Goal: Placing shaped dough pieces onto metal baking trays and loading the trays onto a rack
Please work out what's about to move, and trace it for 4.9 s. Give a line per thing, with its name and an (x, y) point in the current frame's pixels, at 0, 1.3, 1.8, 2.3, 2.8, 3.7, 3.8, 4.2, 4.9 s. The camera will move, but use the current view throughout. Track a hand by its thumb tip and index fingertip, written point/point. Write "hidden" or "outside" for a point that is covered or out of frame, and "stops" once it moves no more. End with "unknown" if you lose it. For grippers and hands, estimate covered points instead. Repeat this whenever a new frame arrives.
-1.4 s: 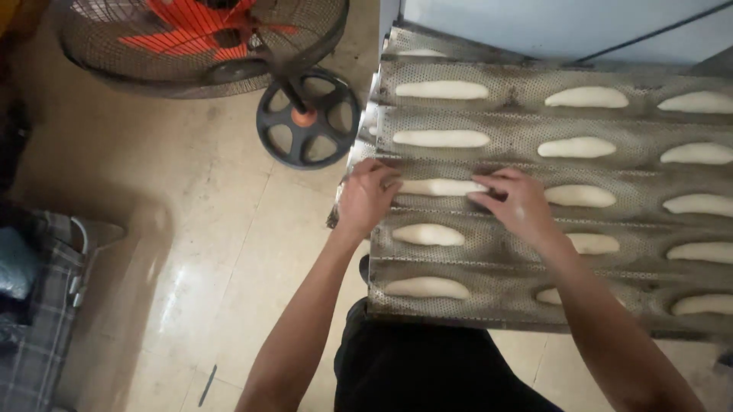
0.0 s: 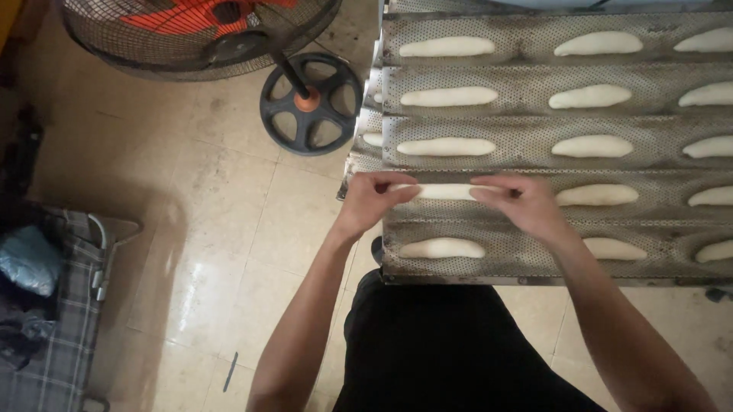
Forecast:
shaped dough piece: (442, 248) (423, 245) (437, 240) (447, 244) (453, 247) (453, 237) stops
shaped dough piece: (598, 45) (598, 45) (598, 45) (598, 45) (598, 45) (620, 41) (621, 38) (623, 30) (605, 39)
left hand: (418, 189)/(418, 177) (415, 233)/(410, 226) (444, 251)/(437, 229) (422, 246)/(409, 232) (413, 237)/(402, 226) (627, 25)/(607, 29) (635, 28)/(620, 22) (608, 17)/(587, 19) (571, 51)/(556, 52)
right hand: (471, 200)/(469, 183) (416, 262)/(417, 248) (461, 258)/(458, 233) (477, 256)/(475, 237) (499, 259)/(493, 237) (622, 57)/(613, 33) (622, 57)/(614, 35) (648, 39)/(646, 17) (568, 112)/(562, 102)

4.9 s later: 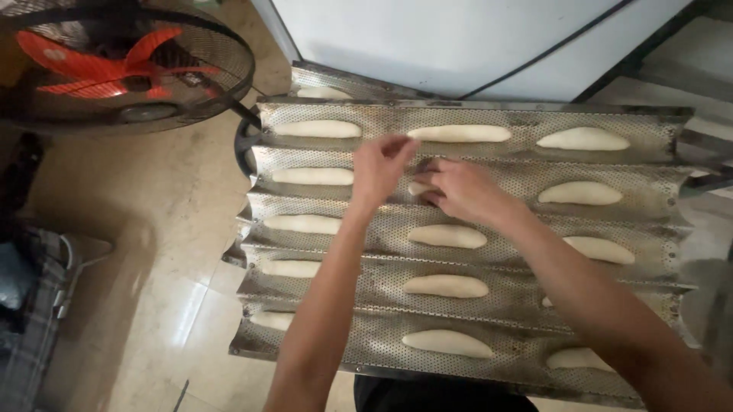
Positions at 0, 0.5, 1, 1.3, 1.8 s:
shaped dough piece: (441, 188) (450, 183) (455, 187) (457, 184) (450, 187)
shaped dough piece: (447, 236) (447, 236) (447, 236) (447, 236) (430, 232)
left hand: (418, 146)/(414, 142) (451, 187)/(446, 173) (415, 179)/(415, 172) (417, 185)/(416, 178) (421, 218)/(420, 208)
right hand: (425, 201)/(423, 189) (465, 199)/(464, 176) (493, 196)/(493, 180) (494, 197)/(496, 181) (428, 246)/(425, 230)

